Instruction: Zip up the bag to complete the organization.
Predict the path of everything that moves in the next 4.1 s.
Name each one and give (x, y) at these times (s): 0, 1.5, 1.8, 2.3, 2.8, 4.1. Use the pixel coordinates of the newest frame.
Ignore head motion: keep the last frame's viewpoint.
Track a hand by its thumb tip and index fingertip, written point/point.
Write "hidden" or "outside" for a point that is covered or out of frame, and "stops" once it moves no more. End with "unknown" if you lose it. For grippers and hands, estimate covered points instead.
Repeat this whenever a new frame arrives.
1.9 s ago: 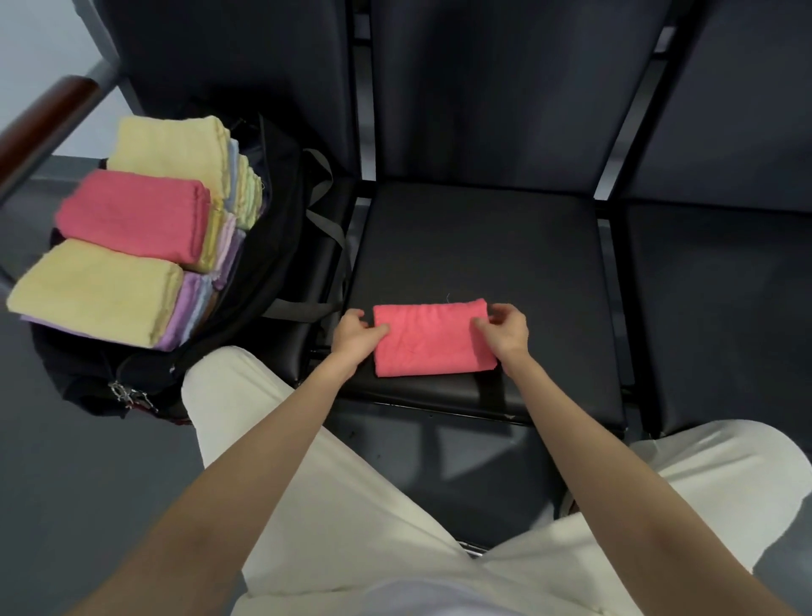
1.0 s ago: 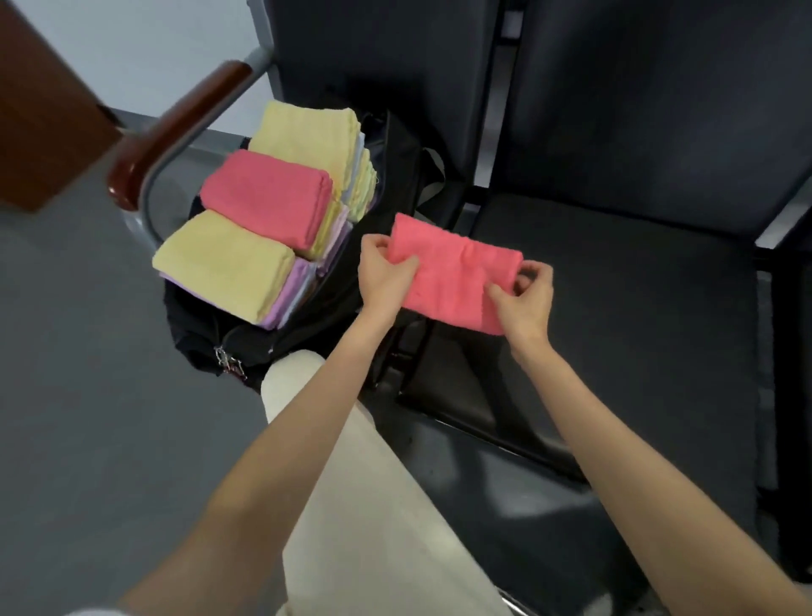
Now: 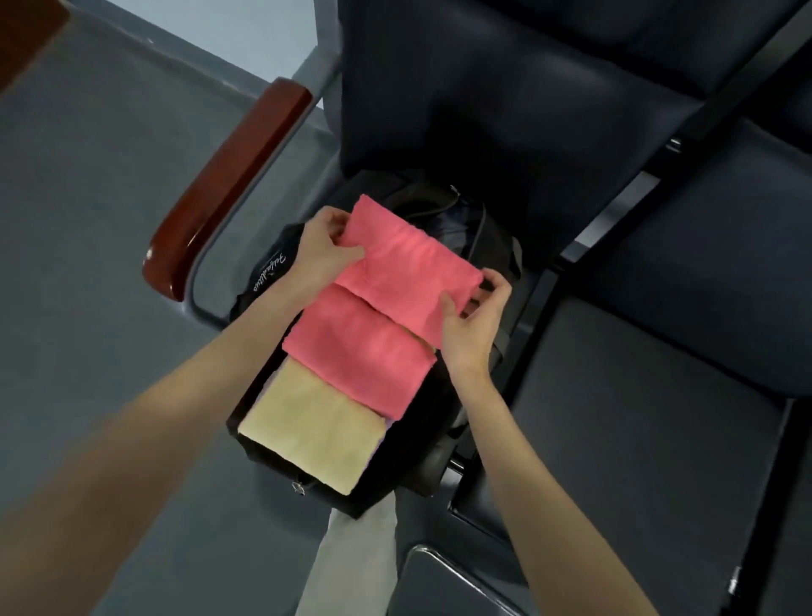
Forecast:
folded pink towel: (406, 269) (409, 269) (410, 269) (422, 285) stops
black duffel bag: (387, 343) (365, 336) (359, 330) (346, 327) (353, 327) (358, 325)
left hand: (364, 253)/(354, 224) (304, 228)/(307, 234) (288, 214)/(289, 219) (281, 216)/(285, 224) (269, 266)/(260, 251) (257, 315)/(259, 328)
right hand: (445, 295)/(481, 271) (345, 314)/(361, 264) (346, 315)/(361, 264) (349, 262)/(346, 256) (306, 233)/(312, 236) (305, 380)/(334, 307)

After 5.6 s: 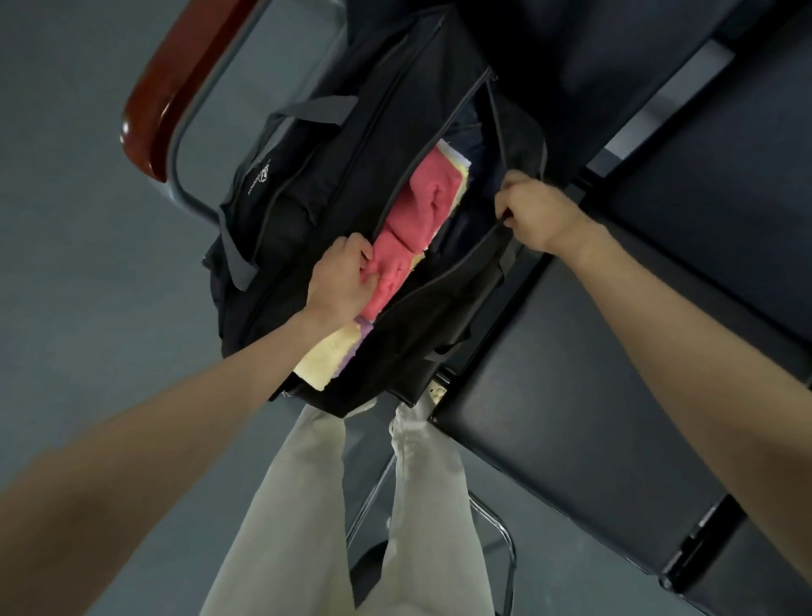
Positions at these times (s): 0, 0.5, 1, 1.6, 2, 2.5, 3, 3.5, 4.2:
black duffel bag: (374, 222) (382, 224) (378, 225) (371, 230) (361, 225) (367, 222) (361, 230) (368, 215) (373, 203)
left hand: (377, 271)/(368, 260) (408, 328)/(397, 312) (369, 359)/(374, 367) (368, 379)/(355, 381) (291, 307)/(281, 310) (381, 175)/(368, 181) outside/(460, 16) (499, 25)/(489, 36) (481, 8)/(477, 7)
right hand: (516, 220)/(506, 222) (526, 212)/(517, 214) (498, 193)/(490, 195) (494, 187)/(484, 186) (459, 169)/(447, 112) (484, 117)/(539, 104) (495, 66)/(488, 94) (511, 52)/(504, 58) (522, 43)/(506, 79)

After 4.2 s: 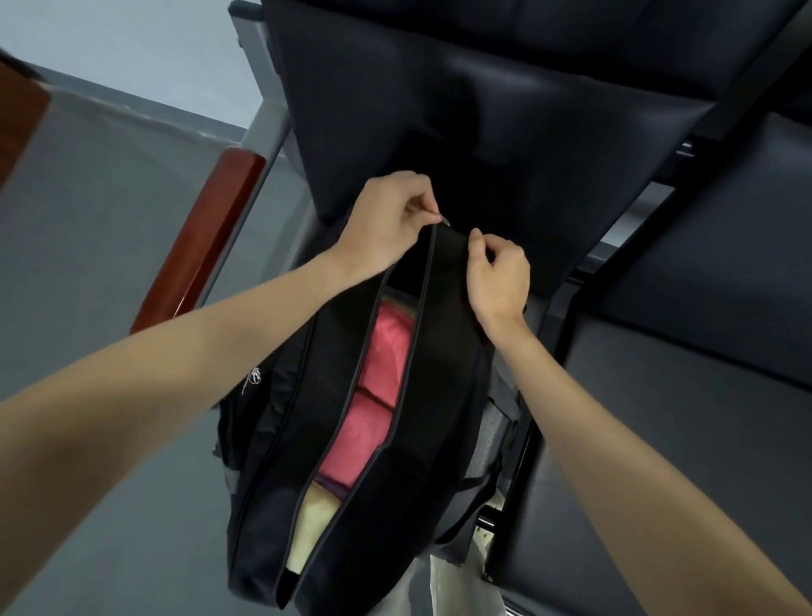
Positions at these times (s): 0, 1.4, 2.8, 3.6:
black duffel bag: (374, 406) (371, 394) (363, 414) (351, 437)
left hand: (434, 217)/(430, 218) (389, 364)/(391, 371) (343, 488)/(337, 502) outside
right hand: (477, 230)/(473, 267) (466, 219)/(460, 214) (451, 313)/(459, 325) (396, 557)/(443, 503)

